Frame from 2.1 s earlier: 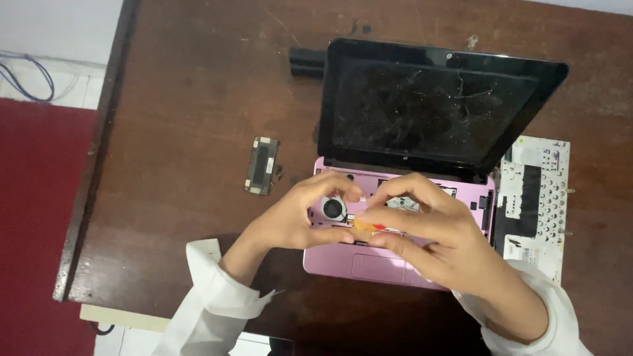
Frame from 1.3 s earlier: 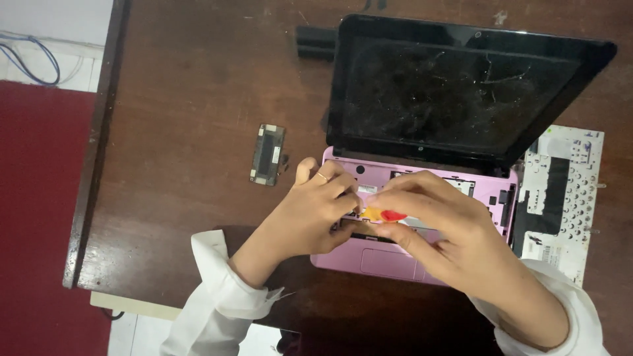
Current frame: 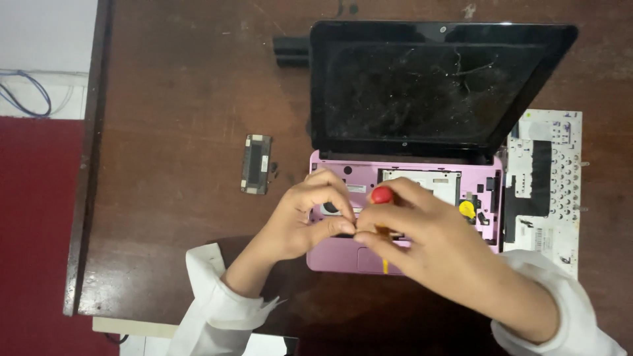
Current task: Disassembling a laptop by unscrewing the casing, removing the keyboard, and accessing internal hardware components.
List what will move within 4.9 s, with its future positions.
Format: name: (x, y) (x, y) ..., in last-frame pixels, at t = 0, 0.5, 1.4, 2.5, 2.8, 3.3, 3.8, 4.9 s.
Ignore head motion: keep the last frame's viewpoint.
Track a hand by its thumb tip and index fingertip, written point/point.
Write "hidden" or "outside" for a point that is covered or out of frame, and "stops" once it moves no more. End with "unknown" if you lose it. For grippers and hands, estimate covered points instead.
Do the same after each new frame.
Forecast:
orange screwdriver with red cap: (383, 223) (390, 212) (364, 214) (369, 225) (368, 229) (413, 302) (481, 254) (513, 221)
left hand: (354, 226)/(351, 221) (361, 271)/(376, 231) (386, 237)/(386, 250) (384, 246)/(386, 254) (384, 251)/(385, 256) (412, 292)/(405, 289) (404, 266)/(404, 266) (374, 216)/(372, 215)
right hand: (363, 236)/(365, 234) (372, 237)/(370, 233) (531, 237)/(532, 231) (541, 245)/(539, 232) (542, 245)/(540, 232) (400, 307)/(391, 273) (467, 259)/(525, 237) (494, 227)/(568, 209)

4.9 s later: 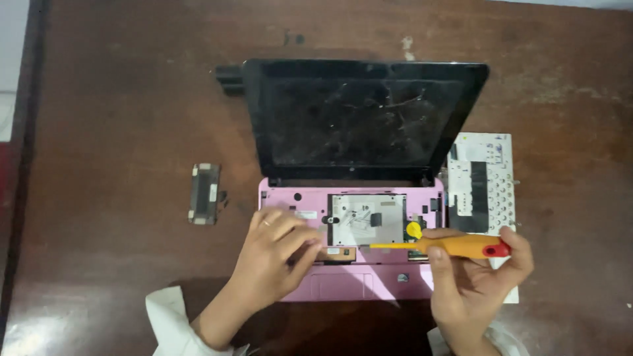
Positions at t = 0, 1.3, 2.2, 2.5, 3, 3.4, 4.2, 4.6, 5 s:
orange screwdriver with red cap: (450, 246) (334, 223) (318, 220) (328, 221) (342, 225) (348, 220) (327, 240) (327, 239) (334, 229)
left hand: (322, 245)/(321, 244) (313, 244)/(316, 239) (310, 239)/(313, 232) (309, 235)/(313, 235) (302, 229)/(314, 222) (326, 222)/(345, 201) (329, 228)/(337, 230) (330, 229)/(337, 211) (326, 221)/(330, 212)
right hand: (435, 252)/(495, 234) (315, 219)/(340, 217) (320, 228)/(319, 238) (335, 229)/(340, 249) (341, 233)/(320, 218) (358, 227)/(321, 210) (335, 248)/(303, 236) (329, 244)/(308, 229) (328, 248)/(308, 229)

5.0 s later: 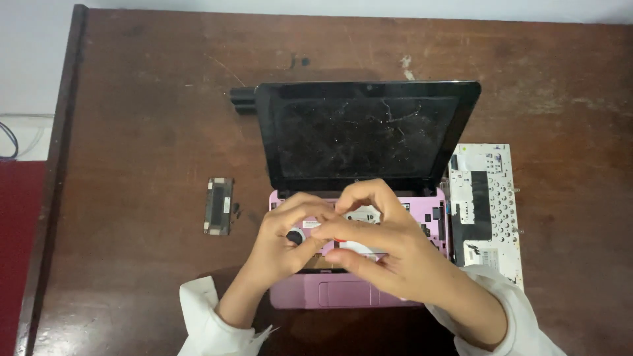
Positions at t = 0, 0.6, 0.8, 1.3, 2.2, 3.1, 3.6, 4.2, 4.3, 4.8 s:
orange screwdriver with red cap: (338, 235) (332, 235) (334, 226) (347, 219) (325, 224) (328, 220) (329, 225) (328, 232) (325, 229) (326, 218)
left hand: (331, 230)/(335, 221) (336, 235)/(340, 214) (333, 229)/(343, 221) (324, 234)/(320, 208) (324, 239)/(322, 214) stops
right hand: (333, 253)/(314, 235) (338, 247)/(316, 235) (350, 233)/(320, 225) (363, 234)/(350, 196) (343, 230)/(324, 211) (342, 230)/(327, 205) (347, 232)/(331, 213) (334, 242)/(324, 222) (339, 237)/(323, 217) (345, 223)/(321, 207)

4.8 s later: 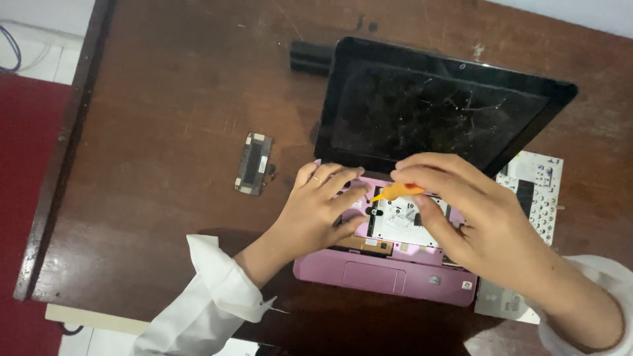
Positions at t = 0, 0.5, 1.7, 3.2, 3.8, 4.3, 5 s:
orange screwdriver with red cap: (398, 191) (374, 196) (408, 210) (412, 208) (464, 223) (443, 264) (452, 246)
left hand: (367, 216)/(366, 190) (361, 217)/(362, 188) (366, 216)/(369, 190) (366, 217)/(367, 191) (363, 215)/(366, 215) (425, 270)/(406, 278) (422, 280)/(405, 277)
right hand: (418, 200)/(395, 178) (396, 211)/(370, 202) (432, 221)/(408, 201) (429, 228)/(422, 224) (474, 252)/(467, 254) (432, 273)/(420, 271) (450, 267)/(430, 267)

